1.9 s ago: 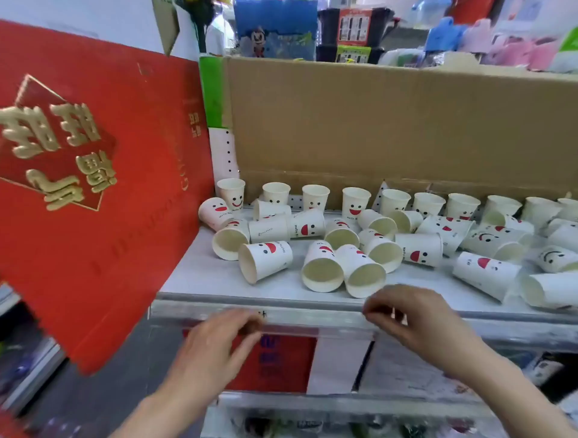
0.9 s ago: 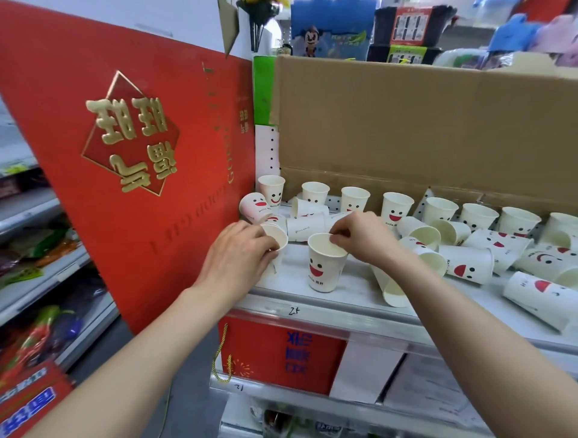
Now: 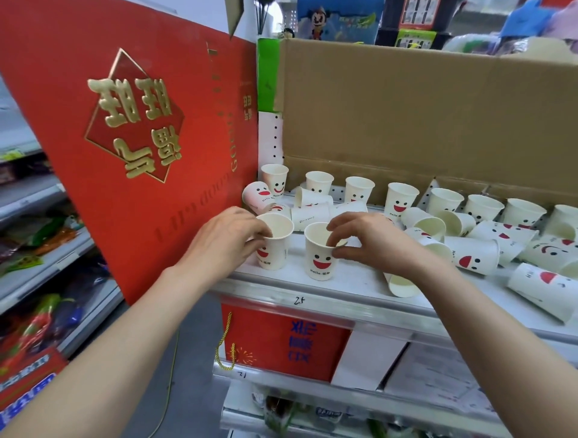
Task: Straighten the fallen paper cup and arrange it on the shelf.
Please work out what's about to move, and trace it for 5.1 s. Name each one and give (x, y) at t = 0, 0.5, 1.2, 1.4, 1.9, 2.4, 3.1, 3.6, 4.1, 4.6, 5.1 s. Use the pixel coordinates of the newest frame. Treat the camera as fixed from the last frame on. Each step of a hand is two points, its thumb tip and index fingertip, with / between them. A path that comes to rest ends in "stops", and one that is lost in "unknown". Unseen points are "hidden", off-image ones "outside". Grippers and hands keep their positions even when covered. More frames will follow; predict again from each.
white smiley paper cup: (322, 250) (312, 248) (307, 244) stops
white smiley paper cup: (400, 284) (400, 284) (421, 273) (408, 262) (388, 262) (380, 261) (379, 263) (366, 255) stops
white smiley paper cup: (433, 248) (433, 248) (436, 253) (447, 246) (440, 269) (432, 266) (433, 268) (432, 255) (432, 255) (437, 267) (427, 263)
white smiley paper cup: (472, 255) (472, 255) (472, 255) (472, 255) (472, 255) (472, 255) (472, 255) (472, 255) (475, 254) (496, 256) (496, 256)
white smiley paper cup: (544, 291) (544, 291) (544, 291) (544, 291) (544, 291) (544, 291) (544, 291) (525, 285) (510, 278) (500, 269) (510, 261)
left hand: (264, 243)/(269, 233) (271, 244)/(273, 225) (389, 276)/(405, 274) (395, 267)/(396, 261) (372, 256)/(385, 250) (390, 252)/(386, 249) (370, 257)/(390, 244) (479, 257)/(516, 233) (462, 260)/(492, 235) (462, 261)/(445, 236) (475, 256)/(469, 228)
right hand: (332, 252)/(327, 247) (330, 246)/(322, 234) (446, 252)/(444, 238) (462, 227)/(455, 224) (452, 231)/(441, 229) (436, 274)/(431, 262) (451, 275)/(443, 249) (548, 294)/(559, 265) (541, 295)/(548, 261) (523, 281)/(531, 256) (527, 274)/(532, 237)

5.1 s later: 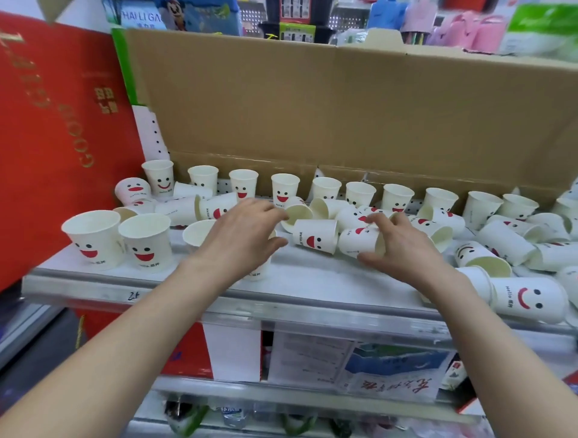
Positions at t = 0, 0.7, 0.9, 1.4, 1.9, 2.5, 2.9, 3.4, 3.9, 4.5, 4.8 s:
white smiley paper cup: (315, 236) (332, 246) (329, 254) (327, 261) (315, 257) (310, 256) stops
white smiley paper cup: (361, 242) (376, 258) (381, 259) (371, 260) (365, 258) stops
white smiley paper cup: (470, 284) (470, 284) (470, 284) (470, 284) (470, 284) (475, 291) (466, 272) (444, 275) (441, 272) (427, 268) (427, 268)
white smiley paper cup: (528, 298) (528, 298) (528, 298) (528, 298) (528, 298) (512, 295) (511, 279) (495, 278) (489, 276) (499, 275) (499, 275)
white smiley paper cup: outside outside outside outside outside outside outside outside outside (575, 291) (562, 278)
left hand: (289, 237)/(290, 211) (338, 250)/(329, 233) (331, 263)/(317, 255) (340, 272)/(333, 220) (325, 260)/(325, 222) (484, 304)/(496, 260) (482, 294)/(475, 261) (470, 287)/(448, 251) (462, 278)/(460, 268) (532, 280)/(534, 253) (559, 284)/(567, 257)
right hand: (359, 252)/(367, 217) (357, 256)/(370, 221) (377, 269)/(367, 220) (376, 266)/(364, 221) (364, 262)/(360, 220) (538, 271)/(573, 263) (528, 276)/(539, 281) (496, 281)/(501, 265) (500, 281)/(484, 242) (577, 291)/outside outside

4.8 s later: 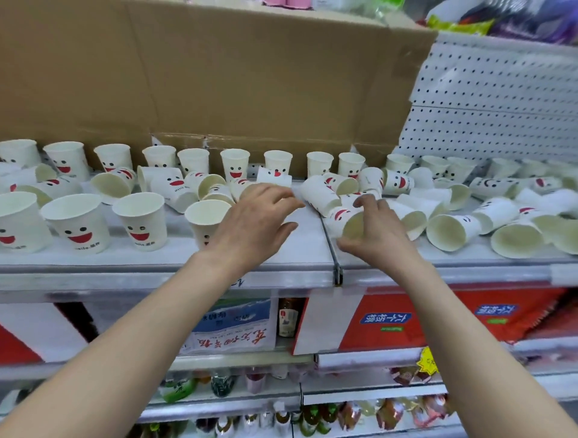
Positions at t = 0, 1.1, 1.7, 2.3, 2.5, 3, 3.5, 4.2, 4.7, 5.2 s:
white smiley paper cup: (345, 223) (314, 226) stops
white smiley paper cup: (319, 194) (347, 202) (353, 228) (346, 223) stops
white smiley paper cup: hidden (419, 226) (419, 226) (419, 226) (426, 225) (409, 221) (418, 223) (405, 224) stops
white smiley paper cup: (452, 230) (452, 230) (452, 230) (452, 230) (444, 229) (454, 225) (462, 229) (457, 224) (465, 222) (482, 222)
white smiley paper cup: hidden hidden (441, 208) (441, 208) (441, 208) (441, 208) (441, 208) (441, 208) (434, 212) (453, 223)
left hand: (292, 225)/(300, 200) (328, 225)/(327, 216) (327, 226)/(326, 219) (357, 219)/(366, 194) (406, 231)/(419, 206) (385, 200)/(397, 193) (432, 214)/(421, 204) (433, 219)/(431, 200) (459, 224)/(450, 216) (456, 221)/(451, 212)
right hand: (339, 241)/(356, 206) (368, 198)/(365, 198) (379, 220)/(369, 218) (446, 194)/(430, 186) (452, 218)/(446, 207) (473, 199)/(464, 198) (460, 215)/(459, 218) (490, 200)/(482, 187) (439, 198)/(431, 194) (462, 199)/(452, 201)

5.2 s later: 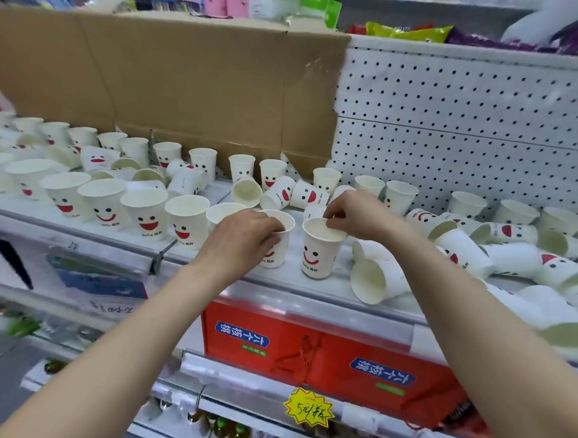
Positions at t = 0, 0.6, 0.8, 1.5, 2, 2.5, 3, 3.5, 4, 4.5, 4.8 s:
white smiley paper cup: (322, 247) (321, 245) (321, 246) (319, 254) (306, 238) stops
white smiley paper cup: (379, 280) (375, 282) (380, 273) (361, 266) (363, 265) (362, 264) (361, 264) (364, 262) (366, 260) (362, 256) (362, 256)
white smiley paper cup: (370, 252) (370, 252) (370, 252) (370, 252) (423, 265) (416, 274) (417, 274) (421, 273) (421, 273) (421, 273) (427, 276)
white smiley paper cup: hidden hidden hidden hidden (479, 306) (479, 306) (479, 306) (479, 306) (479, 306) (479, 306) (497, 312)
left hand: (277, 235)/(282, 225) (317, 248)/(322, 232) (323, 242)/(325, 237) (322, 253)/(333, 231) (355, 270)/(361, 261) (357, 263)/(364, 253) (358, 263)/(362, 256) (363, 264)/(359, 257) (360, 263)/(362, 254) (386, 259)/(389, 245) (431, 281)/(429, 270)
right hand: (331, 220)/(324, 220) (364, 265)/(368, 257) (397, 251)/(385, 249) (395, 232)/(384, 233) (435, 244)/(421, 239) (436, 246)/(425, 245) (441, 249)/(427, 247) (412, 218)/(420, 228) (390, 219)/(406, 220) (470, 218)/(462, 221) (493, 302)/(473, 280)

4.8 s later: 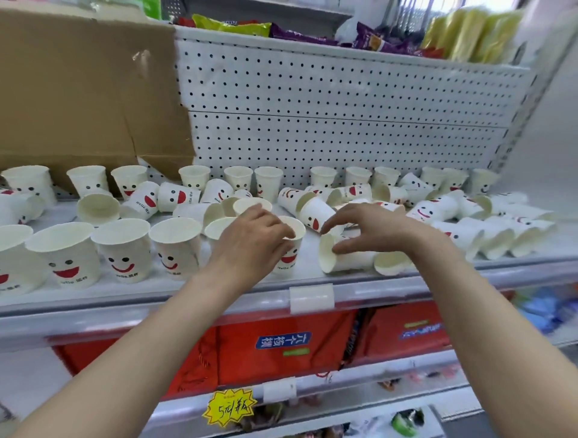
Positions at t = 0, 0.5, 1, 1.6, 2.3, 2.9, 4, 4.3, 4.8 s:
white smiley paper cup: (343, 255) (334, 233) (328, 231) (321, 234) stops
white smiley paper cup: (391, 261) (391, 261) (391, 261) (391, 261) (384, 237) (378, 236) (371, 232) stops
white smiley paper cup: hidden (431, 240) (431, 240) (431, 240) (434, 227) (414, 230) (393, 227) stops
white smiley paper cup: hidden hidden hidden hidden (459, 245) (459, 245) (475, 229) (466, 215) (452, 230)
white smiley paper cup: hidden hidden hidden hidden (506, 234) (506, 234) (499, 233) (487, 221) (494, 228)
left hand: (289, 246)/(287, 237) (293, 236)/(293, 233) (299, 236)/(295, 231) (309, 238)/(311, 216) (384, 219)/(383, 216) (400, 206)/(391, 204) (468, 241)/(472, 233) (463, 222)/(463, 216) (468, 223)/(463, 219)
right hand: (336, 247)/(322, 235) (348, 225)/(348, 224) (329, 228)/(327, 223) (379, 205)/(363, 194) (435, 206)/(426, 207) (423, 207)/(412, 209) (503, 221)/(493, 218) (494, 200)/(481, 199) (487, 223)/(490, 223)

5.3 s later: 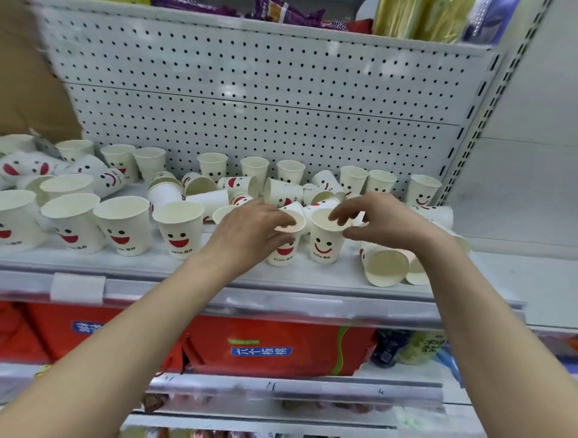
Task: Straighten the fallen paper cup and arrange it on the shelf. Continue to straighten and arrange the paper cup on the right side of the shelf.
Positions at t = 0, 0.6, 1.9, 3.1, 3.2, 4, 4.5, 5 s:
white smiley paper cup: (327, 235) (342, 232) stops
white smiley paper cup: (384, 264) (382, 267) (383, 260) (376, 247) (375, 248) hidden hidden (370, 247)
white smiley paper cup: (416, 268) (419, 260) (425, 247) (421, 251) (424, 250) (434, 252) (426, 251) (420, 250)
white smiley paper cup: (456, 242) (456, 242) (447, 247) (461, 268) (461, 268) (464, 254) (475, 258) (461, 259)
left hand: (294, 236)/(292, 222) (389, 256)/(396, 242) (413, 229)/(413, 215) (378, 247)/(374, 235) (379, 248)/(374, 243) (412, 251)/(416, 227) (430, 251)/(432, 235) (397, 199)/(385, 201)
right hand: (347, 230)/(331, 222) (440, 253)/(419, 243) (463, 234)/(447, 228) (425, 254)/(420, 245) (429, 252)/(422, 246) (504, 249)/(472, 241) (473, 250)/(470, 249) (457, 202)/(465, 217)

